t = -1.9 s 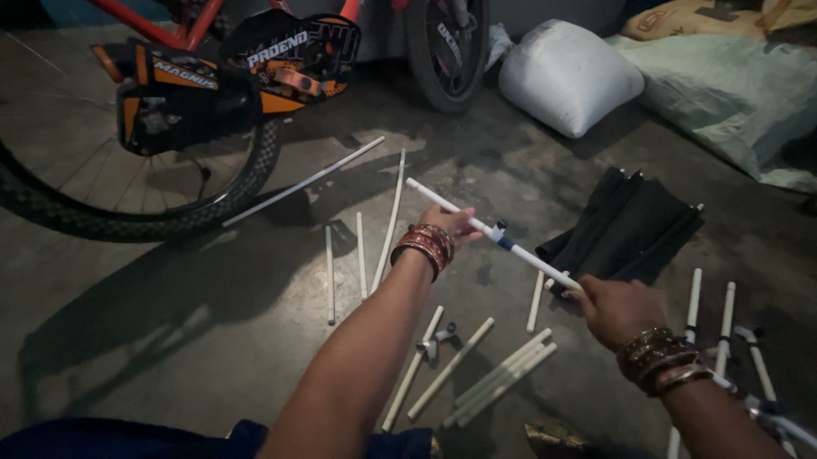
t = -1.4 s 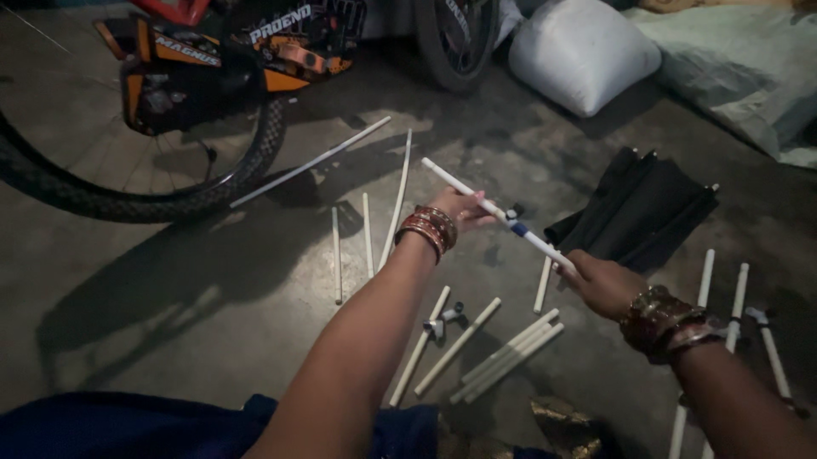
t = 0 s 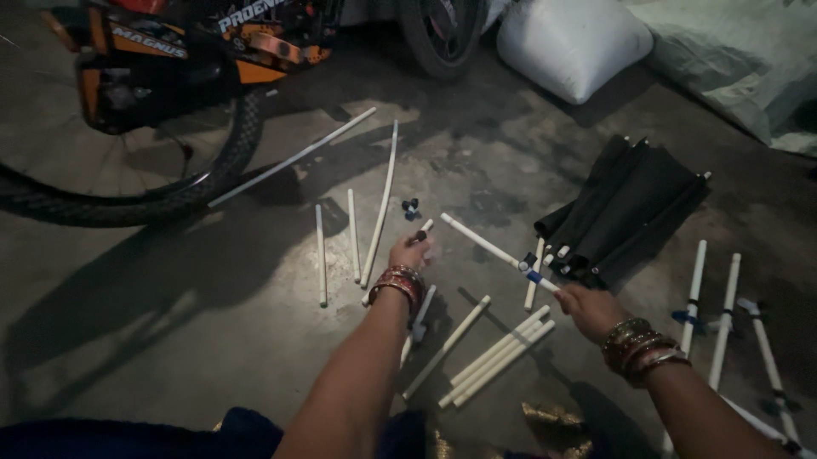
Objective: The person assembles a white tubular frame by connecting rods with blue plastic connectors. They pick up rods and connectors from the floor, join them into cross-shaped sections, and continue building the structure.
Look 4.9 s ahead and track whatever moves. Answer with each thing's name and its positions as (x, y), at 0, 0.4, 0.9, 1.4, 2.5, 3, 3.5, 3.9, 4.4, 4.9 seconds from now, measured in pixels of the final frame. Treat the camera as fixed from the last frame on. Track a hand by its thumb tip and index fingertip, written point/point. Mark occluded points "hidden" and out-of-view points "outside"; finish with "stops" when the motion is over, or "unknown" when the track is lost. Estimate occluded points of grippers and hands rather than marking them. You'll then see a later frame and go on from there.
blue and white plastic connector: (420, 235) (414, 230) (407, 224) (415, 226) (405, 212) (429, 237) (428, 258) (437, 258) stops
dark and white plastic connector: (417, 331) (417, 331) (417, 331) (417, 331) (417, 331) (417, 331) (417, 331) (415, 294) (412, 250) (412, 237)
left hand: (430, 240)/(426, 235) (420, 226)/(418, 224) (406, 231)/(406, 225) (409, 227)/(415, 216) (408, 218)/(403, 212) (421, 234)/(426, 231) (422, 260)/(424, 252) (412, 320)/(413, 313) (420, 259)/(423, 246) (406, 227)/(411, 222)

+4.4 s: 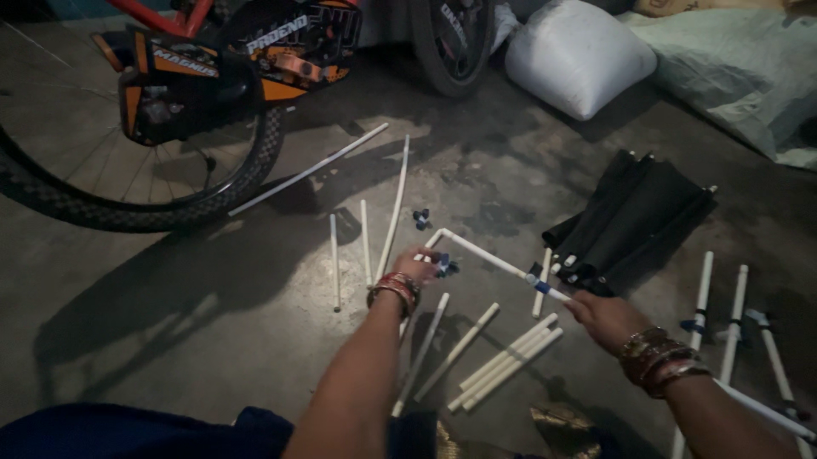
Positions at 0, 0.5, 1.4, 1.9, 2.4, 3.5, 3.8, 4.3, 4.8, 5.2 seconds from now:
dark and white plastic connector: (424, 258) (424, 246) (434, 240) (413, 272) (434, 293) stops
blue and white plastic connector: hidden hidden hidden hidden hidden (435, 236) (413, 230) (425, 232) (427, 231) (430, 224)
left hand: (432, 268)/(434, 255) (418, 237)/(423, 232) (431, 228)/(434, 225) (409, 262)/(411, 259) (402, 281)/(393, 279) (426, 228)/(432, 229) (399, 225)/(406, 227) (408, 230)/(419, 226) (412, 228)/(424, 228) (424, 224)/(428, 222)

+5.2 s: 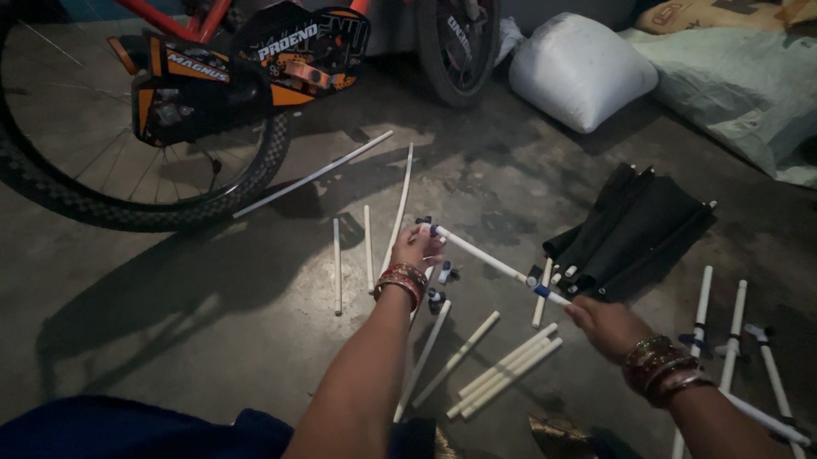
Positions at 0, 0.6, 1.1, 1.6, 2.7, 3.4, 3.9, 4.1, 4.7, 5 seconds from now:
white jointed pole with blue connectors: (567, 303) (568, 305) (557, 299) (558, 304) (560, 301) (548, 301) (546, 301) (548, 301) (553, 304) (556, 301)
blue and white plastic connector: (430, 231) (426, 226) hidden hidden (405, 281) stops
dark blue plastic connector: (423, 221) (423, 221) (423, 221) (420, 220) hidden (425, 226) (423, 231) (426, 228) (432, 232) (443, 227)
left hand: (424, 230)/(429, 229) (432, 228)/(432, 219) (413, 256)/(411, 255) (417, 237)/(427, 217) (404, 244)/(405, 244) (421, 232)/(425, 226) (422, 231)/(430, 232) (425, 226)/(434, 229) (431, 225)/(437, 235) (443, 220)/(451, 230)
right hand: (569, 305)/(570, 314) (570, 309)/(573, 312) (563, 302)/(565, 313) (561, 305)/(563, 314) (562, 303)/(566, 316) (552, 305)/(553, 320) (551, 302)/(554, 322) (551, 304)/(555, 324) (558, 309)/(558, 321) (558, 303)/(562, 314)

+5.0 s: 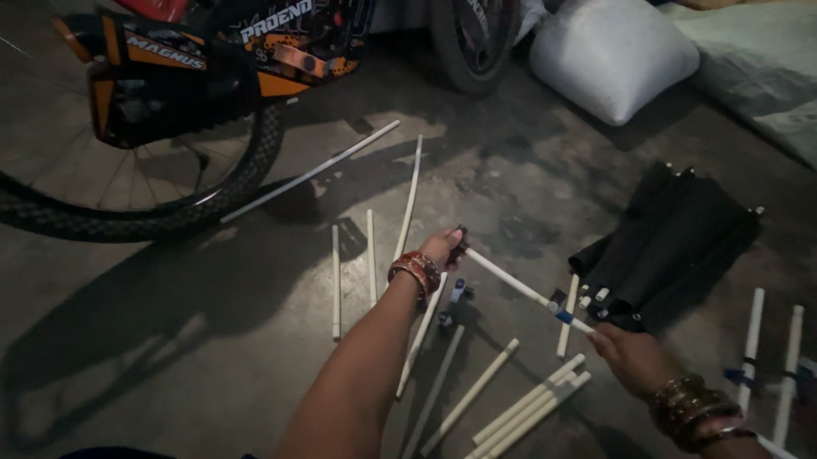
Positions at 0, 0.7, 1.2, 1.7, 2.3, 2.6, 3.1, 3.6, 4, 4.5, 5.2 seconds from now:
dark blue plastic connector: (460, 240) (461, 238) (455, 234) (439, 232) (442, 234) (446, 237) (443, 247) stops
left hand: (459, 229)/(468, 240) (458, 244)/(465, 225) (454, 233)/(454, 225) (435, 234)/(435, 224) (434, 230)/(444, 229) (438, 232)/(449, 231) (437, 240)/(449, 238) (433, 244)/(444, 241) (438, 241)/(446, 237) (438, 236)/(446, 232) (434, 237)/(441, 231)

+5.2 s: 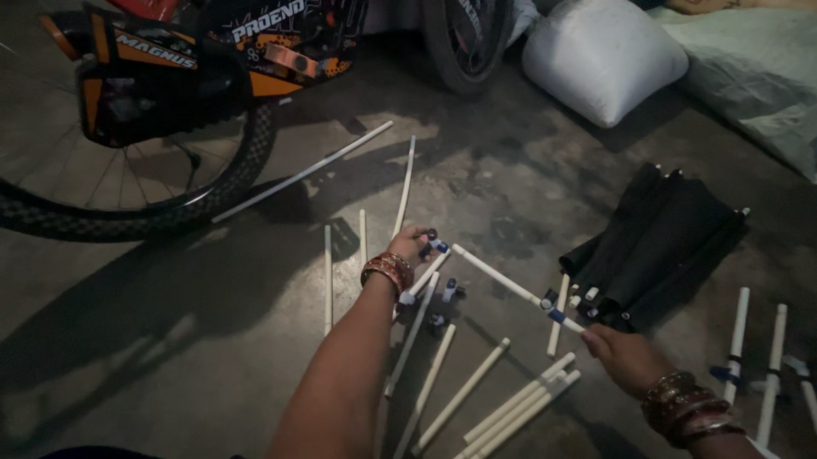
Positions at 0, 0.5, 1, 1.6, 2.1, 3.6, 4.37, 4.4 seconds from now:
white jointed pole with blue connectors: (581, 330) (578, 332) (583, 331) (582, 332) (581, 325) outside outside outside
white jointed pole with dark connectors: (768, 404) (768, 404) (768, 404) (768, 404) (768, 404) (768, 404) (768, 404) (782, 439)
dark blue plastic connector: (434, 242) (444, 243) (455, 252) (454, 240) (463, 226) outside outside outside
left hand: (425, 236)/(432, 231) (434, 236)/(442, 233) (454, 232)/(456, 239) (457, 223)/(454, 231) (462, 207)/(463, 212) (584, 316)/(570, 311) (507, 282)/(502, 279) (509, 282)/(504, 280)
right hand: (587, 335)/(585, 350) (584, 335)/(586, 349) (587, 333)/(589, 353) (585, 328)/(586, 357) (584, 321)/(578, 352) (759, 433)/(768, 437) (722, 441)/(741, 436) (721, 441)/(739, 437)

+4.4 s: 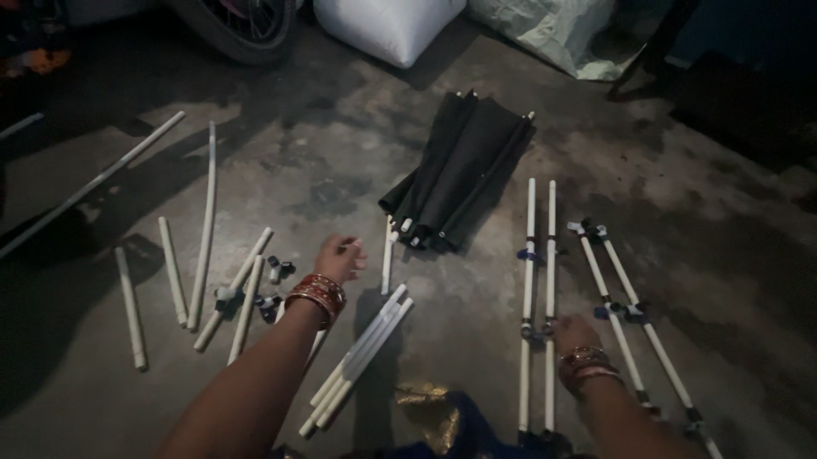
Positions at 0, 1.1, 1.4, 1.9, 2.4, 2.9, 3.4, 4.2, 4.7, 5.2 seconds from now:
white jointed pole with dark connectors: (550, 306) (384, 337) (397, 312) (420, 321) (373, 338) (324, 314) (307, 314) (303, 318) (292, 318) (333, 308)
dark and white plastic connector: (268, 306) (268, 306) (268, 306) (268, 306) (268, 306) (266, 294) (260, 257) (247, 262) stops
left hand: (359, 242)/(358, 241) (288, 181)/(297, 184) (274, 197)/(252, 191) (308, 229)/(292, 220) (269, 268)/(262, 258) (290, 285)/(290, 280) (279, 256)/(282, 253) (281, 253)/(272, 250) (277, 247)/(275, 246) (287, 250)/(281, 245)
right hand: (567, 317)/(580, 308) (505, 258)/(493, 258) (485, 273)/(475, 269) (408, 283)/(416, 270) (421, 289)/(426, 288) (425, 295)/(427, 296) (420, 296)/(419, 298) stops

